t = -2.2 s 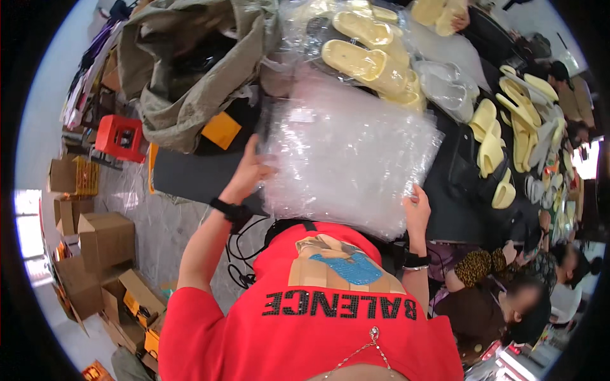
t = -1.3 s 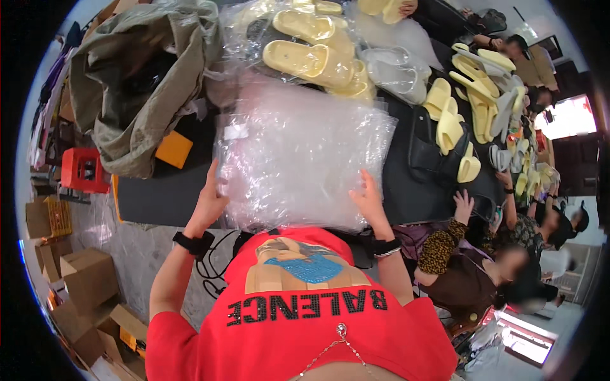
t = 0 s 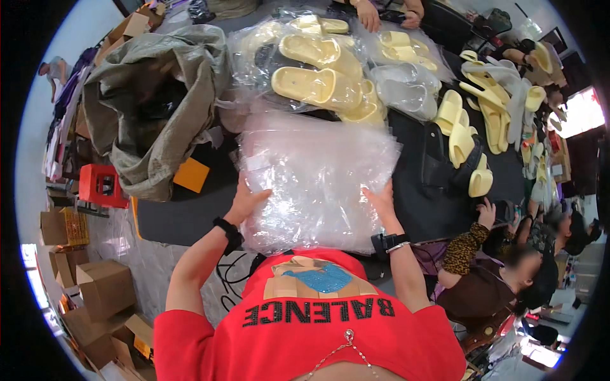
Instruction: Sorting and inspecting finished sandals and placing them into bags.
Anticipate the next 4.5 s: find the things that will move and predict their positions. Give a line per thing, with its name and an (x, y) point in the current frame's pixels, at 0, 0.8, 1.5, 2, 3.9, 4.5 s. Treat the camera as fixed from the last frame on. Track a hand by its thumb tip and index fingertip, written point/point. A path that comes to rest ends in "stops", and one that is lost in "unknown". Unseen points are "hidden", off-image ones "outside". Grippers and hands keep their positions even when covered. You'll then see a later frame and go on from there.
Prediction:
pair of light gray sandals: hidden hidden hidden (151, 155) (321, 168) (326, 165)
clear plastic bag: hidden hidden hidden (149, 160) (318, 173) (327, 176)
left hand: (271, 191)/(253, 166) (237, 149)/(235, 131) (205, 76)/(207, 75) (163, 186)/(152, 175) (288, 173)/(287, 154) (275, 159)/(290, 151)
right hand: (364, 191)/(386, 173) (323, 238)/(325, 206) (330, 240)/(331, 207) (328, 239)/(328, 203) (367, 203)/(376, 194) (385, 192)/(388, 184)

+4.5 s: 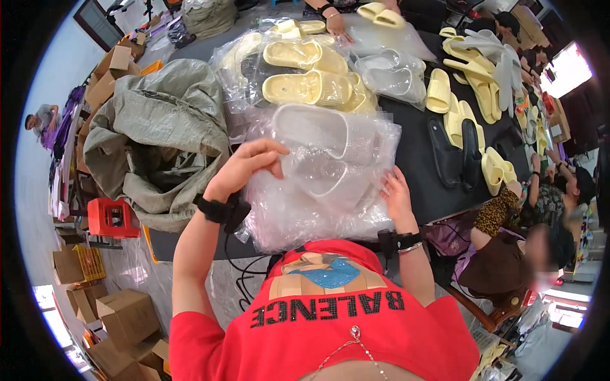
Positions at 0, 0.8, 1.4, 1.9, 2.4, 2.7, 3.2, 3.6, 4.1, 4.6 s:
pair of light gray sandals: (326, 157) (335, 180) (323, 176) (257, 176) (342, 155) (324, 164) (325, 172) (292, 161) (349, 174) (364, 175)
clear plastic bag: (326, 162) (336, 179) (324, 178) (337, 181) (340, 189) (325, 183) stops
left hand: (275, 157)/(288, 147) (328, 186)/(335, 175) (312, 184)/(319, 172) (243, 186)/(240, 172) (329, 158)/(334, 138) (318, 168)/(322, 160) (324, 182)/(323, 175) (292, 168)/(292, 162) (338, 193)/(340, 189) (360, 179)/(373, 169)
right hand: (388, 175)/(391, 168) (378, 172)/(374, 166) (383, 189)/(379, 193) (410, 192)/(409, 194) (394, 198)/(394, 193) (391, 200)/(389, 195) (354, 217)/(365, 184) (348, 223)/(361, 186) (382, 203)/(394, 174) (397, 205)/(402, 188)

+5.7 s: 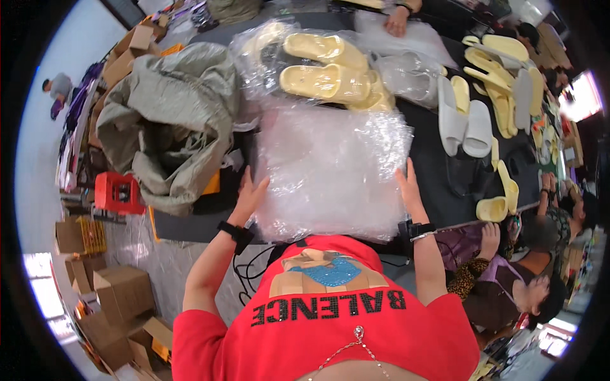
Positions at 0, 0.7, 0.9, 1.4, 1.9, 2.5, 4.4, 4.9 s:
left hand: (267, 181)/(255, 166) (209, 169)/(204, 157) (191, 136)/(189, 125) (211, 103)/(211, 98) (214, 117)/(210, 114) (211, 111)/(206, 107) (164, 104)/(166, 102) unknown
right hand: (396, 170)/(407, 158) (368, 186)/(382, 160) (334, 225)/(335, 193) (334, 226)/(337, 193) (349, 221)/(352, 188) (324, 225)/(325, 193) unknown

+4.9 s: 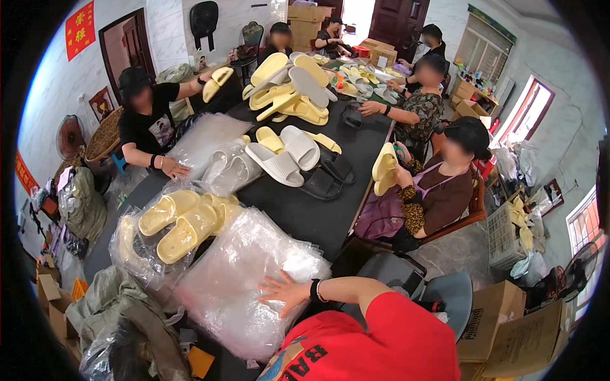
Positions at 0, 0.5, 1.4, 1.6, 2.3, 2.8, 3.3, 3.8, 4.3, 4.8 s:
pair of black sandals: hidden (116, 323) (241, 299) (243, 298) (244, 299) (249, 290) (246, 283) (243, 294) (230, 305) (229, 310)
clear plastic bag: hidden (119, 318) (236, 304) (238, 302) (239, 308) (246, 302) (240, 294) (239, 291) (245, 284) (250, 287)
right hand: (285, 317)/(260, 299) (277, 314)/(256, 295) (272, 263)/(270, 257) (272, 263)/(270, 257) (265, 247)/(264, 248) (262, 244)/(261, 251) (264, 242)/(266, 245) (255, 267)/(257, 270) (274, 234)/(275, 237) (298, 250)/(298, 236)

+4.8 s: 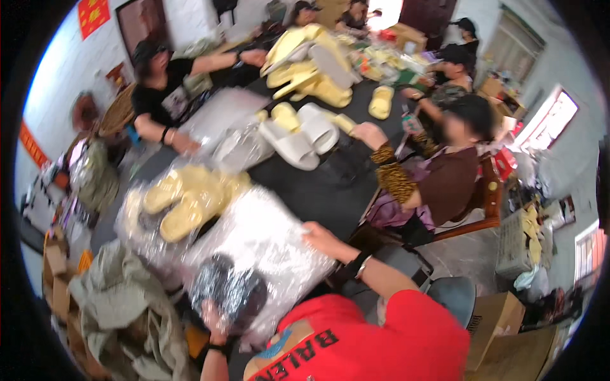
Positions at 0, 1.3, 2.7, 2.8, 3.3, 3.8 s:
pair of black sandals: (229, 291) (247, 245) (219, 293) (228, 279) (282, 169) (318, 115)
clear plastic bag: (250, 271) (250, 273) (253, 254) stops
left hand: (219, 309)/(212, 301) (243, 250)/(240, 243) (213, 314)/(208, 306) (221, 300)/(218, 293) (245, 251)/(242, 242) (246, 285)/(245, 280)
right hand: (302, 237)/(304, 222) (294, 251)/(289, 243) (277, 268)/(263, 245) (271, 266)/(257, 243) (315, 190)/(314, 173) (307, 137)/(324, 127)

